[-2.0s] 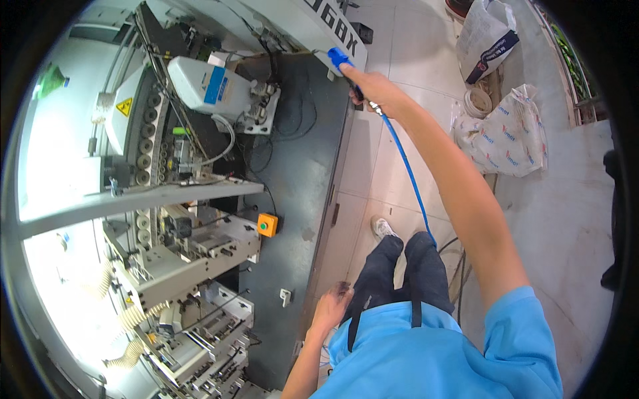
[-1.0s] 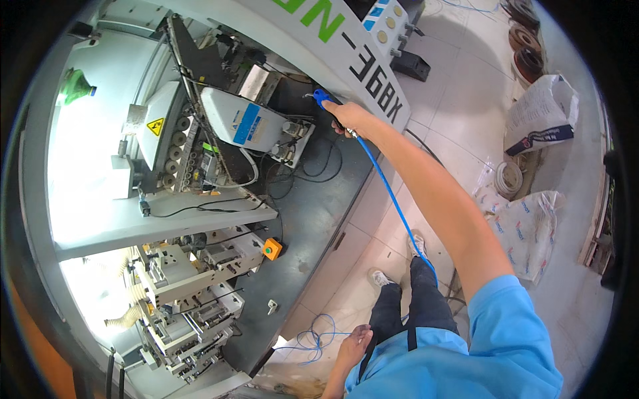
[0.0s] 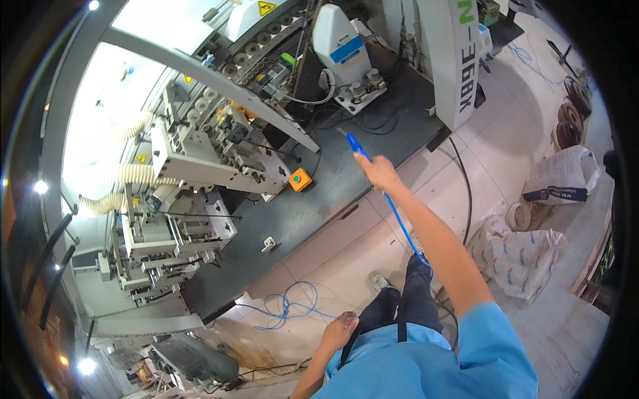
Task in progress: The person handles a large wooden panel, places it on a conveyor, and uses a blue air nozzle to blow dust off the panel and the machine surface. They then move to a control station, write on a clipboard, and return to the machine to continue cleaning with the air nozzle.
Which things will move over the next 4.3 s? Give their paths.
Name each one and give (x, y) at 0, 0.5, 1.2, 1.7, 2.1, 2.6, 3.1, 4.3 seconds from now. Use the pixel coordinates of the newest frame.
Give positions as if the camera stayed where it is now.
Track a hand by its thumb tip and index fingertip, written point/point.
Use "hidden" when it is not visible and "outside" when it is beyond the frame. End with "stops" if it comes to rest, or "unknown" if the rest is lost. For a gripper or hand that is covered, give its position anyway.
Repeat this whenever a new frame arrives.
blue air blow gun with hose: (356, 147) (348, 110) (392, 151) (429, 99) (400, 148) (239, 237) (218, 226) (186, 284)
left hand: (357, 320)/(352, 315) (359, 321)/(355, 318) (370, 307)/(368, 304) (365, 302)/(361, 298) (368, 314)/(366, 310) (325, 347)/(326, 344) (307, 355)/(308, 352) (267, 370)/(271, 367)
right hand: (357, 154)/(371, 178) (346, 109)/(356, 128) (394, 151)/(406, 174) (432, 105)/(430, 129) (404, 150)/(412, 176) (243, 246)/(269, 250) (222, 236)/(243, 236) (188, 293)/(202, 286)

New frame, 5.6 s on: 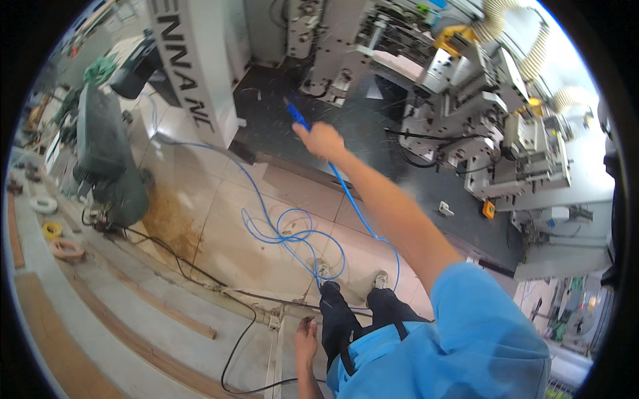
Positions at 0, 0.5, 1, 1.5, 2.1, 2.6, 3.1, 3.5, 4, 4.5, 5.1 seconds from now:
blue air blow gun with hose: (298, 116) (400, 109) (406, 165) (469, 156) (459, 161) (515, 234) (525, 220) (514, 213) (521, 238) (535, 231) (499, 244)
left hand: (313, 321)/(313, 318) (316, 313)/(311, 310) (329, 313)/(323, 312) (368, 310)/(360, 312) (373, 316)/(364, 319) (375, 320)/(364, 322) (423, 327)/(413, 330) (428, 335)/(422, 337) (434, 333)/(427, 336) (434, 333)/(426, 336) (418, 333)/(410, 334)
right hand: (298, 129)/(317, 140) (395, 113)/(398, 128) (411, 178)/(413, 204) (470, 157)/(466, 174) (458, 166)/(459, 171) (514, 239)/(505, 254) (525, 219)/(521, 226) (517, 213)/(511, 218) (524, 245)/(515, 257) (534, 244)/(524, 249) (502, 255)/(492, 262)

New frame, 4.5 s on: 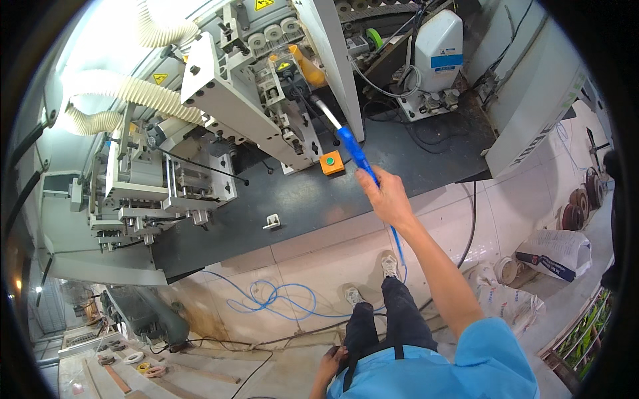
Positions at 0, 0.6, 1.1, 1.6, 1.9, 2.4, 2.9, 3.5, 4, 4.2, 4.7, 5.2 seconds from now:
blue air blow gun with hose: (352, 148) (289, 239) (281, 201) (260, 197) (241, 226) (220, 205) (190, 146) (180, 131) (175, 124) (174, 123) (179, 122) (181, 120)
left hand: (339, 347)/(343, 347) (312, 352)/(316, 352) (305, 354)/(310, 354) (308, 336)/(311, 335) (315, 342)/(317, 340) (305, 343)/(309, 342) (296, 354)/(301, 353) (309, 364)/(314, 362) (306, 366)/(313, 364) (291, 365)/(297, 364) (268, 354)/(275, 352) (272, 355)/(279, 354)
right hand: (358, 174)/(370, 188) (294, 254)/(315, 257) (277, 228)/(299, 233) (271, 234)/(299, 236) (250, 254)/(281, 253) (224, 228)/(251, 235) (193, 161)/(219, 176) (178, 141)/(199, 155) (173, 132)/(191, 148) (172, 132)/(193, 146) (177, 130)/(198, 144) (177, 128)/(196, 144)

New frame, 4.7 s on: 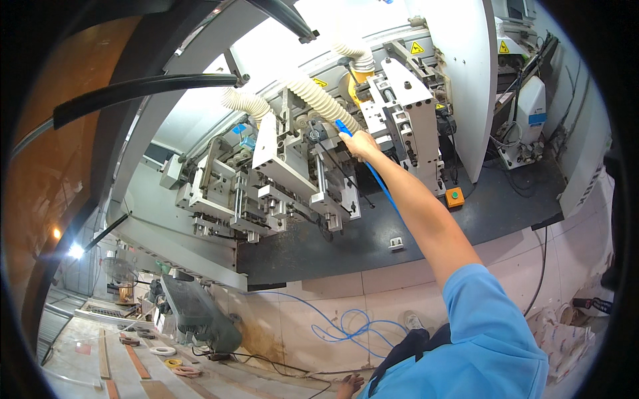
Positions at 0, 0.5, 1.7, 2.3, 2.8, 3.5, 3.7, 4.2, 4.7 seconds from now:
blue air blow gun with hose: (342, 128) (349, 126) (315, 286) (354, 275) (426, 272) (577, 246) (573, 221) (581, 180) (567, 196)
left hand: (352, 376)/(358, 375) (353, 379)/(359, 379) (370, 383)/(374, 383) (366, 376)/(369, 375) (362, 342)/(365, 344) (426, 322)/(423, 325) (452, 324)/(448, 329) (443, 326)/(437, 330) (451, 325)/(446, 329)
right hand: (339, 134)/(355, 153) (344, 131)/(357, 151) (322, 295)/(338, 287) (355, 282)/(372, 283) (436, 281)/(442, 293) (567, 249)/(553, 265) (572, 227)/(559, 243) (580, 182)/(572, 198) (566, 197)/(560, 215)

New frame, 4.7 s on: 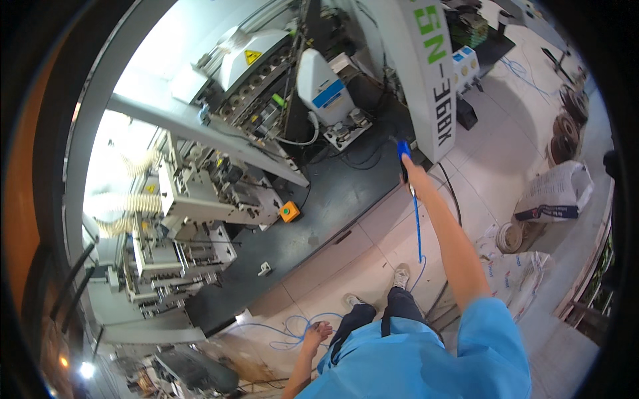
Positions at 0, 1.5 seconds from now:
blue air blow gun with hose: (403, 152) (288, 200)
left hand: (323, 322)/(327, 324) (325, 347)/(331, 345)
right hand: (401, 155)/(401, 177) (287, 211)/(312, 222)

